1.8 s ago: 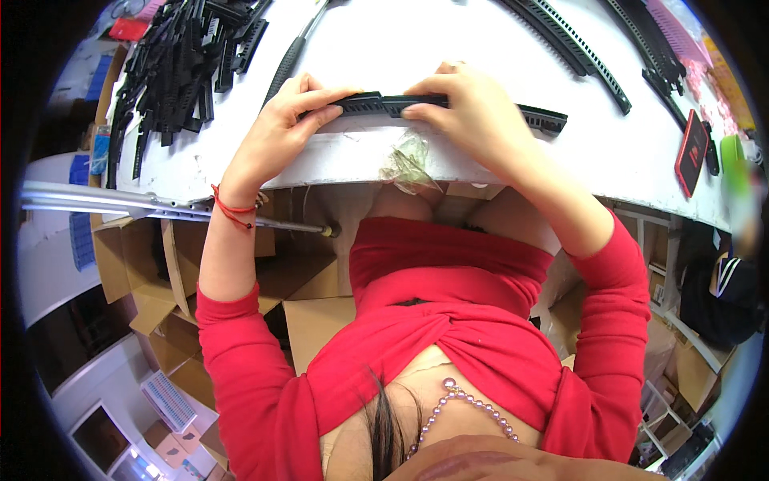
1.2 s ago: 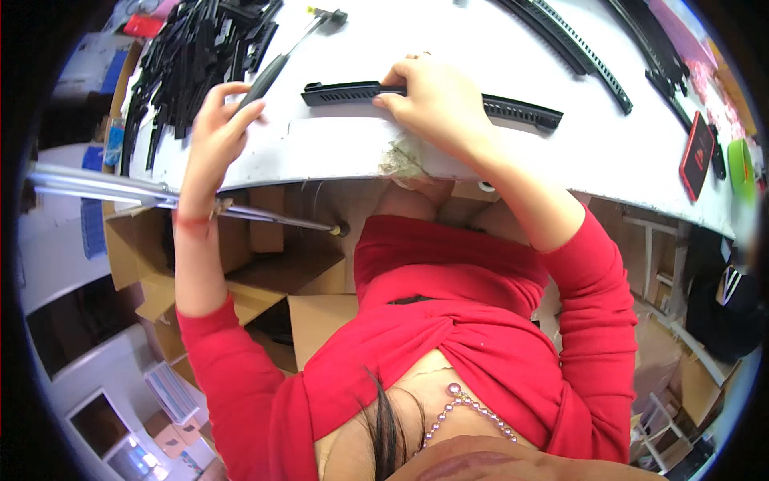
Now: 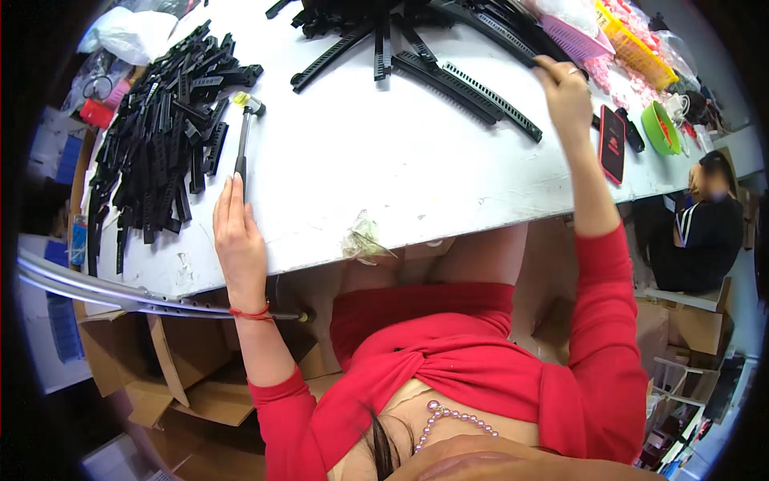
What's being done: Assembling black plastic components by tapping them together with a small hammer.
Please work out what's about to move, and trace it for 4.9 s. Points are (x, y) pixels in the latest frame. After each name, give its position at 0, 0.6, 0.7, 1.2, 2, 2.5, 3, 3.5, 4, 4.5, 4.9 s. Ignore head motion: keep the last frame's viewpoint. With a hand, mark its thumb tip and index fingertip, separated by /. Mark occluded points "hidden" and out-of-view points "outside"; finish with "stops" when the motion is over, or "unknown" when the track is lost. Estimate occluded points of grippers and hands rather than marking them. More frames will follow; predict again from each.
long black slotted plastic strip: (445, 88) (442, 84) (440, 88) (425, 180) (471, 138) (447, 192) (421, 193) (410, 193) (413, 193) (415, 194) (409, 195)
long black slotted plastic strip: (455, 82) (451, 76) (449, 80) (425, 141) stops
short black slotted plastic piece: hidden hidden hidden (224, 139) (309, 195) (307, 194) (314, 200) (310, 207) stops
left hand: (244, 207)/(235, 177) (207, 161)/(193, 150) (209, 142)/(190, 130) (237, 177)/(223, 163) (313, 202)/(307, 187) (315, 205)/(305, 171) (324, 213)/(318, 190) (315, 217)/(320, 189) (312, 220)/(320, 199) (316, 217)/(316, 193) (316, 213)/(321, 197)
right hand: (533, 73)/(533, 63) (437, 92)/(448, 84) (437, 100)/(444, 90) (436, 187)/(438, 174) (494, 149)/(481, 141) (517, 177)/(513, 159) (397, 201)/(398, 187) (390, 200)/(393, 187) stops

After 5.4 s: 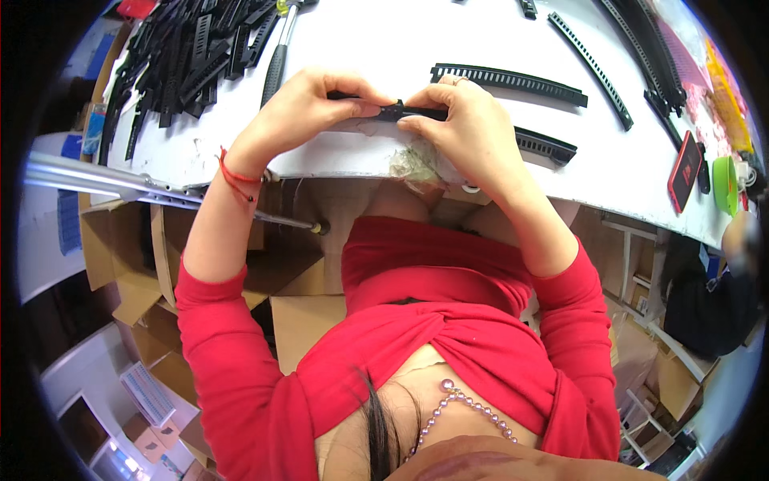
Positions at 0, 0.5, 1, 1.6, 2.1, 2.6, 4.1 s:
small hammer with yellow tip: (279, 55) (279, 55) (288, 140) (263, 77) (320, 36) (308, 48) (308, 48)
long black slotted plastic strip: (490, 126) (488, 130) (488, 131) (500, 137) (662, 51) hidden hidden
long black slotted plastic strip: (595, 67) (595, 67) (595, 67) (595, 67) (595, 67) (592, 63) (488, 134)
short black slotted plastic piece: (361, 106) (356, 104) (354, 103) (369, 109) outside hidden hidden
short black slotted plastic piece: hidden hidden (245, 46) (245, 46) (245, 46) (241, 50) (357, 114)
left hand: (362, 110)/(382, 104) (280, 78)/(264, 63) (257, 211)/(251, 160) (257, 132)/(246, 90) (302, 84)/(305, 50) (247, 53)/(228, 51) (355, 120)/(372, 95)
right hand: (409, 123)/(415, 107) (401, 117)/(411, 100) (398, 119)/(407, 105) (459, 133)/(469, 111) (663, 41)/(671, 34) (576, 58)/(586, 49) (467, 135)/(466, 117)

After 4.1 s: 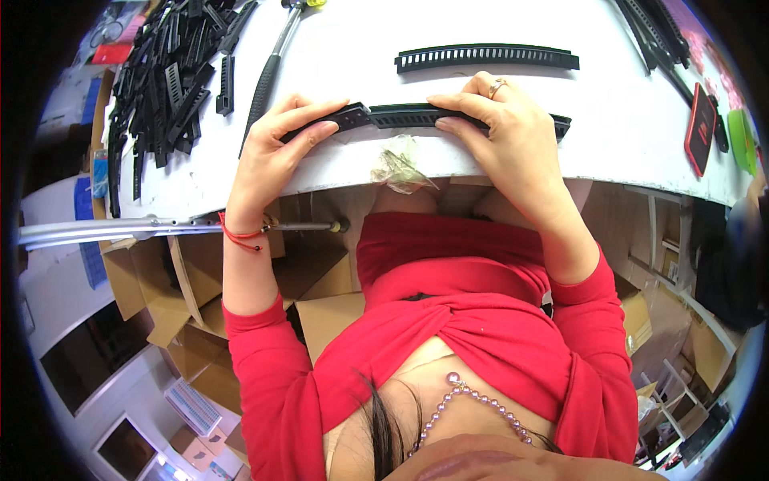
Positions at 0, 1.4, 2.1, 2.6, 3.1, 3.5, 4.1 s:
small hammer with yellow tip: (270, 66) (263, 180) (236, 128) (260, 70) (257, 76) stops
long black slotted plastic strip: (488, 55) (488, 55) (488, 55) (488, 55) (489, 54) (481, 81) (489, 129)
long black slotted plastic strip: (471, 117) (469, 114) (486, 113) outside hidden hidden hidden
short black slotted plastic piece: (329, 123) (325, 111) (345, 106) hidden hidden hidden hidden
short black slotted plastic piece: (226, 84) (226, 84) (226, 84) (226, 84) (226, 84) (216, 78) (334, 121)
left hand: (330, 128)/(343, 100) (252, 212)/(247, 167) (233, 181)/(222, 139) (275, 97)/(269, 79) (224, 80)/(210, 68) (219, 80)/(208, 81) (334, 130)/(333, 96)
right hand: (448, 123)/(444, 103) (365, 117)/(378, 97) (394, 119)/(400, 85) (647, 3)/(658, 2) (458, 59)/(463, 45) (445, 88)/(444, 71) (463, 137)/(452, 115)

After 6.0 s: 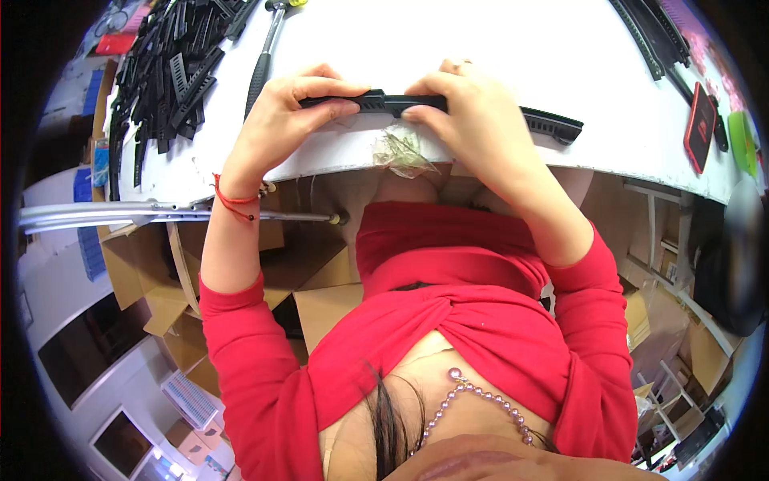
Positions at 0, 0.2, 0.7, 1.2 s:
small hammer with yellow tip: (263, 60) (263, 60) (240, 88) (196, 148)
long black slotted plastic strip: (485, 113) (485, 111) (470, 96) (468, 88)
short black slotted plastic piece: (342, 102) (344, 105) (322, 89) (316, 86)
left hand: (348, 112)/(363, 92) (352, 115)/(364, 95) (241, 124)/(234, 113) (232, 208)/(215, 160)
right hand: (419, 111)/(420, 93) (391, 112)/(397, 92) (364, 96)/(375, 79) (360, 90)/(367, 70)

